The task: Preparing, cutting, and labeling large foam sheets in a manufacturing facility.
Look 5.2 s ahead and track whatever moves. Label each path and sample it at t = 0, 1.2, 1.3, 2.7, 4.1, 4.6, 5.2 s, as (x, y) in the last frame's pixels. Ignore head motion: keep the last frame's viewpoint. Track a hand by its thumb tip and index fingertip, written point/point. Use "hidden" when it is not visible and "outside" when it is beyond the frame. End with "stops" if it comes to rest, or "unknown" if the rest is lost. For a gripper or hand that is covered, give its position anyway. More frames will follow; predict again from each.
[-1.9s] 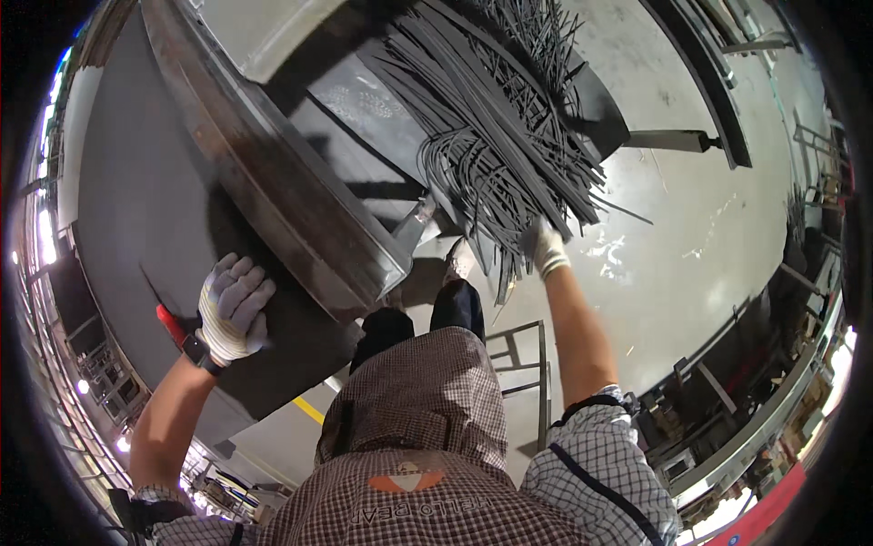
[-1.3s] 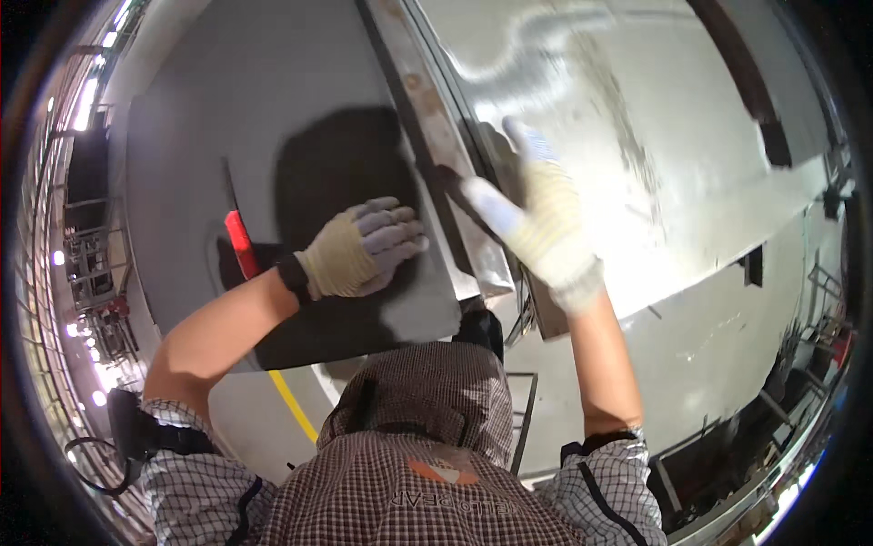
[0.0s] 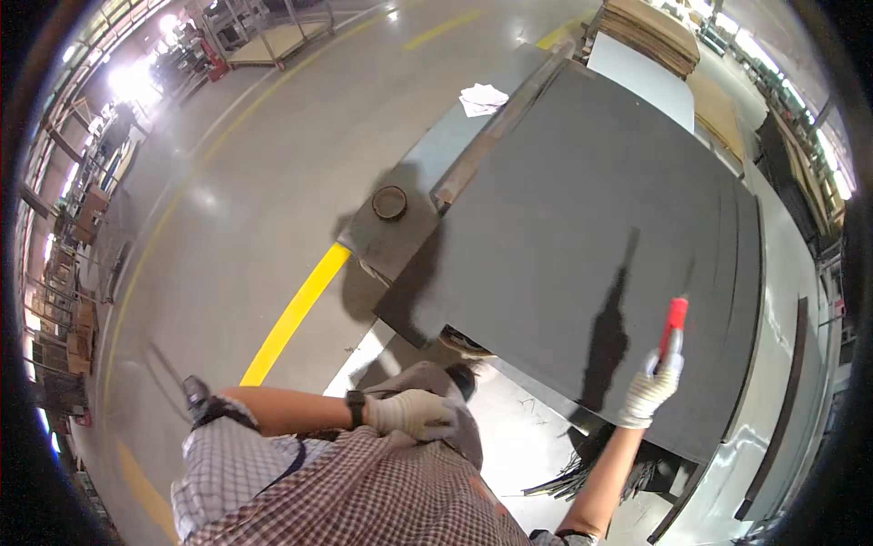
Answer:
red-handled knife: (677, 314) (439, 145) stops
long rusty brown bar: hidden hidden hidden hidden (595, 213) (633, 126) (670, 101)
left hand: (447, 436)/(450, 431) (324, 99)/(326, 102) (322, 97)/(322, 101) (505, 47)/(501, 49) (620, 101)/(617, 102) (636, 119)/(638, 126) (701, 116)/(692, 125)
right hand: (660, 354)/(677, 328) (341, 123)/(348, 123) (339, 117)/(345, 116) (558, 37)/(562, 41) (597, 207)/(591, 223) (629, 122)/(630, 134) (614, 64)/(606, 75)

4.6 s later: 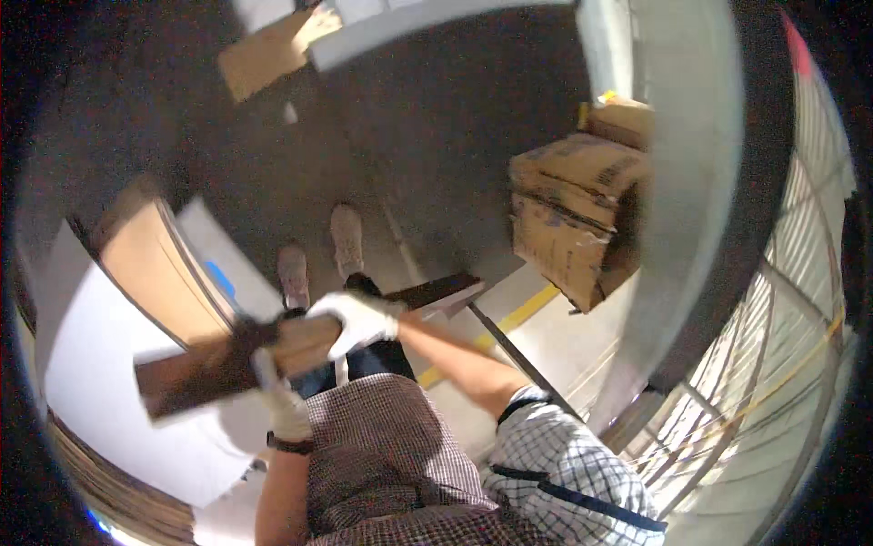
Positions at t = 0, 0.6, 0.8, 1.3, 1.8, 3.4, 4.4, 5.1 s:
large dark gray foam sheet stack: (717, 167) (717, 167) (717, 167) (717, 167) (717, 167) (717, 167) (702, 182) (692, 193)
long rusty brown bar: (307, 341) (353, 503) (527, 536) (599, 434) (691, 378) (551, 365) (546, 349) (558, 321)
right hand: (335, 354)/(314, 315) (462, 506)/(462, 468) (522, 516)/(535, 488) (582, 475)/(605, 458) (676, 412)/(692, 396) (622, 451)/(610, 454) (621, 432)/(612, 416) (629, 445)/(618, 435)

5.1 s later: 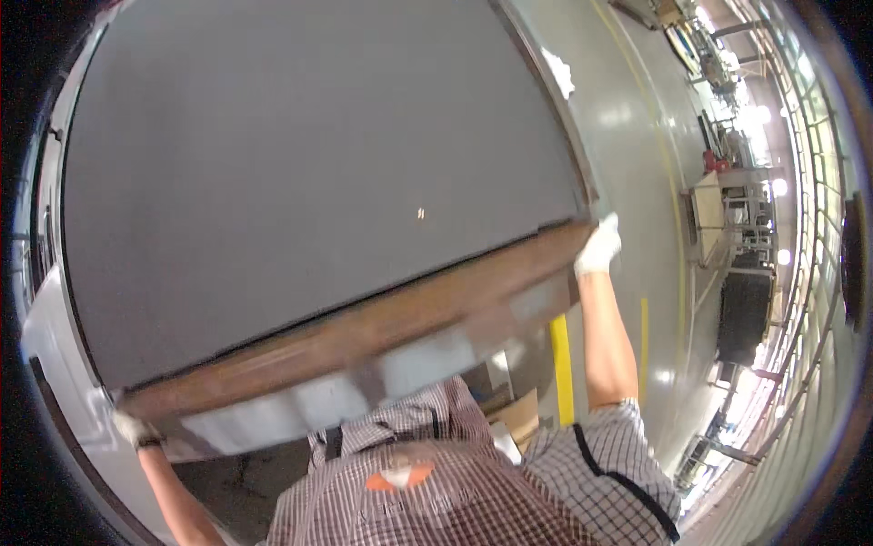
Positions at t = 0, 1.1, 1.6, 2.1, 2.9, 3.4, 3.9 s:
large dark gray foam sheet stack: (300, 136) (255, 115) (259, 87) (259, 87) (286, 106) (289, 160) (289, 160)
long rusty brown bar: (368, 328) (322, 287) (303, 332) (368, 381) (354, 390) (345, 396) (369, 374)
long steel guide bar: (63, 164) (63, 164) (63, 164) (58, 206) (59, 194) (58, 214) (58, 214)
long steel guide bar: (548, 82) (548, 82) (548, 82) (526, 21) (524, 13) (528, 60) (528, 60)
left hand: (114, 399)/(121, 389) (94, 348)/(103, 356) (95, 382)/(112, 390) (78, 324)/(76, 329) (80, 295)/(80, 308) (132, 425)/(138, 427) (131, 437)/(131, 433)
right hand: (614, 219)/(599, 219) (587, 165)/(574, 171) (604, 189)/(600, 197) (578, 126)/(589, 117) (577, 119)/(588, 120) (601, 263)/(596, 265) (603, 261)/(588, 258)

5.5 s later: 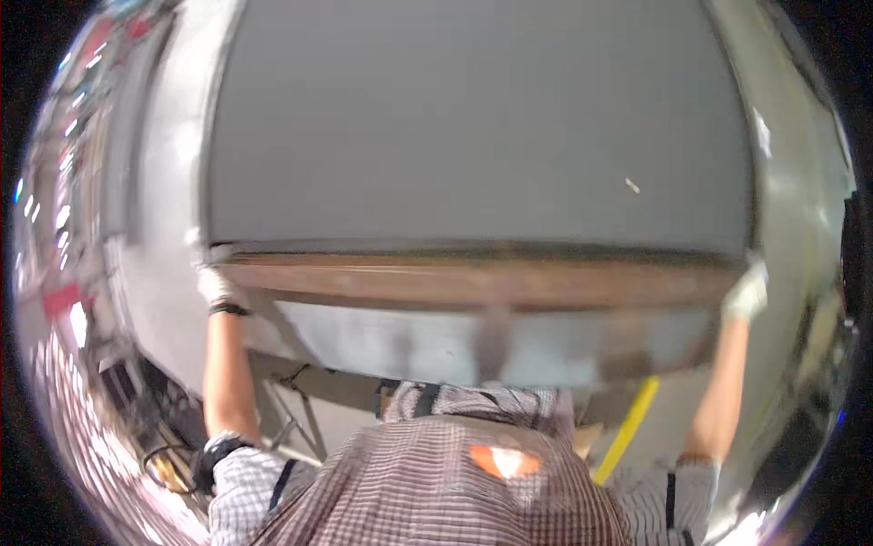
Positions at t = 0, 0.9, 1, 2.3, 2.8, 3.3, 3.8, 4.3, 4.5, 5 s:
large dark gray foam sheet stack: (484, 82) (490, 16) (490, 16) (526, 3) outside stops
long rusty brown bar: (484, 283) (482, 308) (482, 308) (527, 219) (555, 215) (554, 283) (583, 284) hidden hidden hidden
long steel guide bar: (218, 82) (236, 10) (239, 7) outside stops
long steel guide bar: (737, 82) (717, 24) (717, 23) (634, 19) stops
left hand: (194, 259)/(207, 250) (209, 130)/(209, 137) (210, 117)/(212, 126) (214, 192)/(217, 188) (211, 179)/(222, 185) (230, 224)/(246, 217) (513, 237)/(524, 238) (610, 215)/(613, 214) (628, 263)/(618, 269) (747, 122)/(741, 133)
right hand: (758, 255)/(752, 250) (743, 113)/(753, 99) (743, 109)/(754, 94) (753, 225)/(734, 227) (755, 208)/(734, 210) (738, 290)/(721, 294) (701, 317)/(683, 332) (749, 374)/(744, 376) (761, 361)/(759, 364) (776, 73)/(772, 75)

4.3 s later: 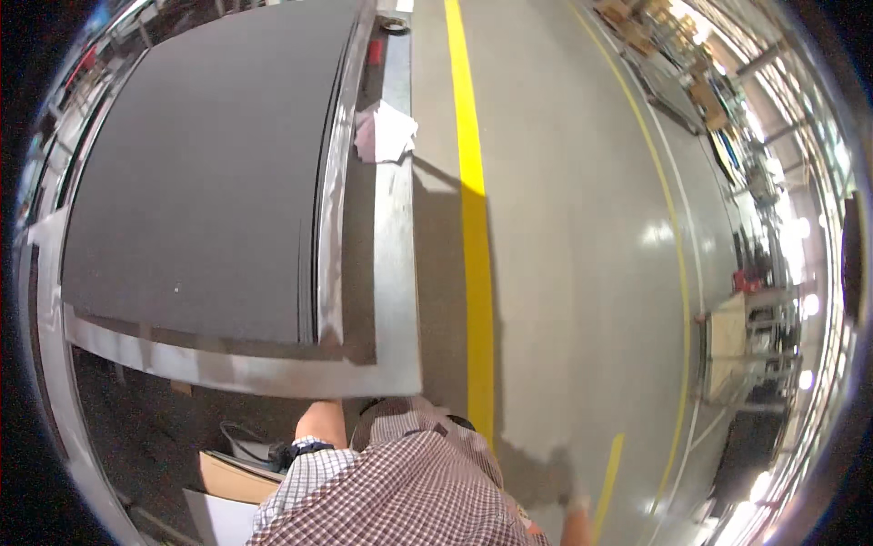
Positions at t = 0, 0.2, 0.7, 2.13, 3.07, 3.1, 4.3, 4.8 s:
white paper label with red print: hidden hidden hidden (396, 75) outside outside outside outside
left hand: (312, 347)/(326, 343) (348, 388)/(346, 393) (421, 220)/(416, 237) (402, 95)/(394, 97) outside outside outside outside
right hand: (568, 475)/(562, 477) (591, 455)/(590, 458) (578, 124)/(573, 128) outside/(399, 6) outside outside (288, 9)/(281, 13) (261, 5)/(261, 8)

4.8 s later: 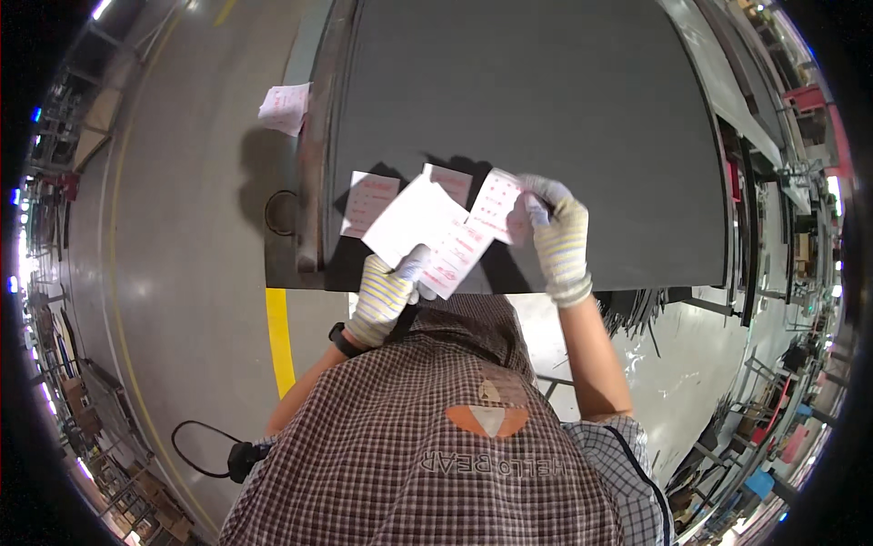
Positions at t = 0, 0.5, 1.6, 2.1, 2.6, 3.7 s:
white paper label with red print: (501, 206) (562, 215) stops
white paper label with red print: (453, 257) (553, 267) (622, 230) stops
white paper label with red print: (409, 221) (534, 242) (683, 249) (695, 236) stops
white paper label with red print: (416, 228) (465, 237) (567, 253) (625, 251) (675, 253) (664, 266)
white paper label with red print: hidden hidden hidden hidden (302, 122) (539, 208)
left hand: (426, 250)/(432, 249) (492, 256)/(495, 269) (591, 259)/(589, 253) (602, 262)/(597, 256) (300, 144)/(274, 146) (555, 185)/(561, 164)
right hand: (521, 200)/(516, 184) (546, 249)/(547, 245) (652, 236)/(650, 211) (654, 251)/(655, 239) (683, 227)/(691, 208) (609, 239)/(639, 175)

